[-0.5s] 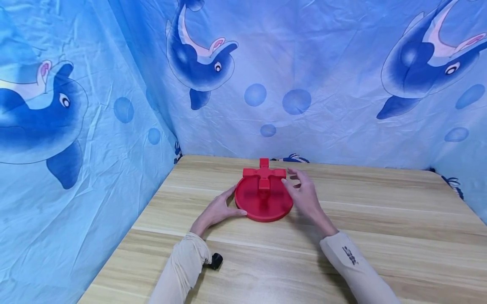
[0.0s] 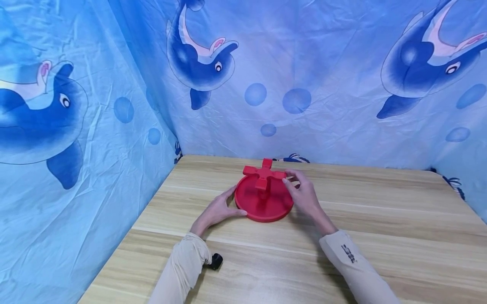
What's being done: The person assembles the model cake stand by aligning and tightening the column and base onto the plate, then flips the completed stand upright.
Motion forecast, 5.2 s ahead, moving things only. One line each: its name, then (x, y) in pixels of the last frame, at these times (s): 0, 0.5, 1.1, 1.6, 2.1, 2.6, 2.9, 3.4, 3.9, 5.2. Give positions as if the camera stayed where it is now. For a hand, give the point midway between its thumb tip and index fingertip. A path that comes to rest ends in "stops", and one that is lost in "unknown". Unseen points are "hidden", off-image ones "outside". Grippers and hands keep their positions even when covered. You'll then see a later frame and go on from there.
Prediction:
right hand: (280, 176) (279, 183) (277, 182) (274, 185) (280, 179) (276, 181) (276, 182) (276, 185) (275, 185) (286, 200)

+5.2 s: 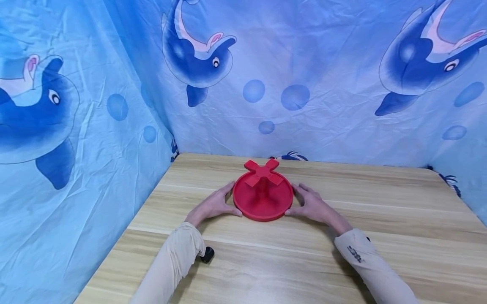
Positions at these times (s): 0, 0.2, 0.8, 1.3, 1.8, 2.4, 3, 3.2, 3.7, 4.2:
red round plate: (263, 200) (263, 200) (265, 197) (273, 182) (278, 181) (284, 188) (284, 188) (285, 188) stops
red cross-shaped base with column: (263, 172) (262, 172) (264, 167) (273, 155) (278, 153) hidden hidden hidden hidden (284, 216)
left hand: (235, 197) (236, 197) (237, 194) (242, 180) (249, 174) (251, 178) stops
right hand: (285, 199) (284, 199) (287, 196) (298, 182) (305, 178) (310, 181) (312, 179) (313, 179) (312, 182) (314, 184)

